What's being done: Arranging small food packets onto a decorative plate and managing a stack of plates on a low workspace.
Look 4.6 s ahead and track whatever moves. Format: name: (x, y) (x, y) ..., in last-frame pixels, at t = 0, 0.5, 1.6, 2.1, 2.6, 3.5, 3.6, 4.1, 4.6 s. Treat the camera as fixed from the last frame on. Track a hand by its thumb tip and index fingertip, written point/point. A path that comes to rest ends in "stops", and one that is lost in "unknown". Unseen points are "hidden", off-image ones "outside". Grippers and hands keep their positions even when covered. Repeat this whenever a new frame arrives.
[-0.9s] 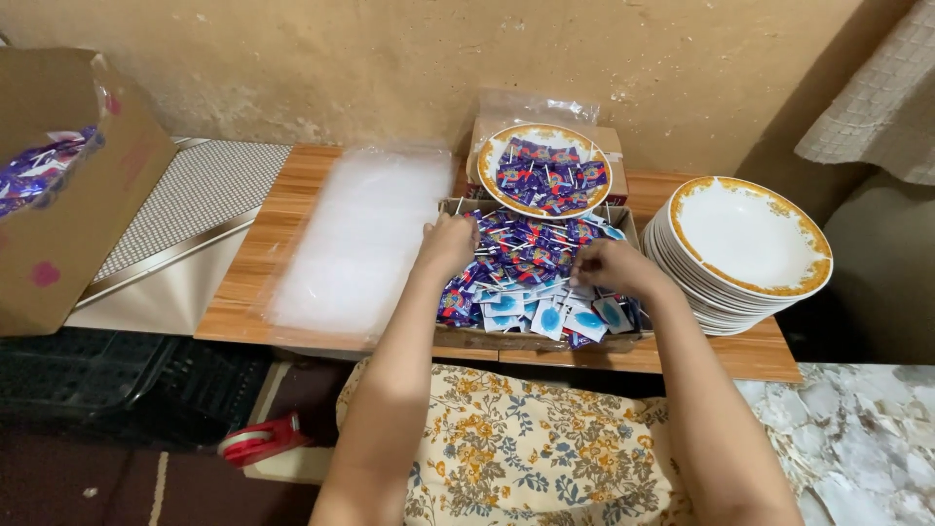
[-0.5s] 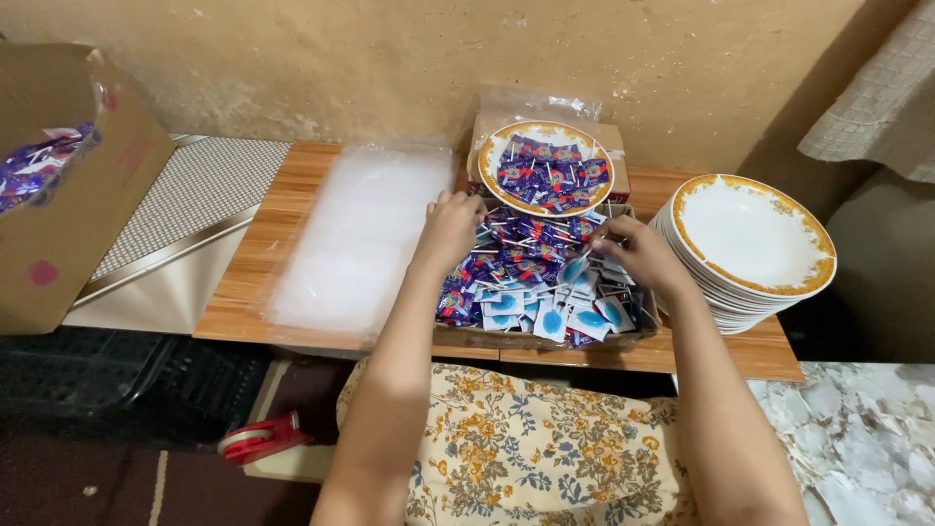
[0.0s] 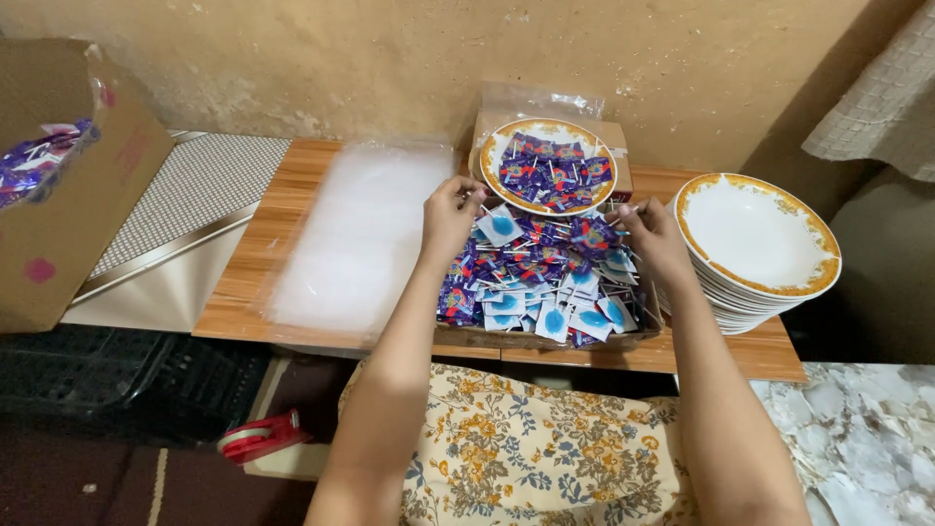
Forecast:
purple lollipop packet with white and blue back: (500, 225) (502, 240) (497, 204) (484, 177) (498, 180) (516, 182) stops
purple lollipop packet: (596, 234) (590, 238) (591, 223) (601, 202) (583, 193) (561, 195) stops
left hand: (483, 195)/(483, 193) (497, 239)/(490, 223) (506, 219)/(497, 210) (496, 178)/(495, 165) (513, 183)/(512, 167) (523, 191)/(525, 176) (524, 190)/(524, 177) (523, 193)/(522, 180) (506, 198)/(509, 173)
right hand: (624, 207)/(628, 214) (592, 222)/(596, 220) (600, 228)/(607, 209) (602, 204)/(605, 192) (583, 199)/(594, 181) (574, 194)/(570, 185) (570, 195)/(566, 187) (573, 199)/(566, 195) (587, 198)/(589, 193)

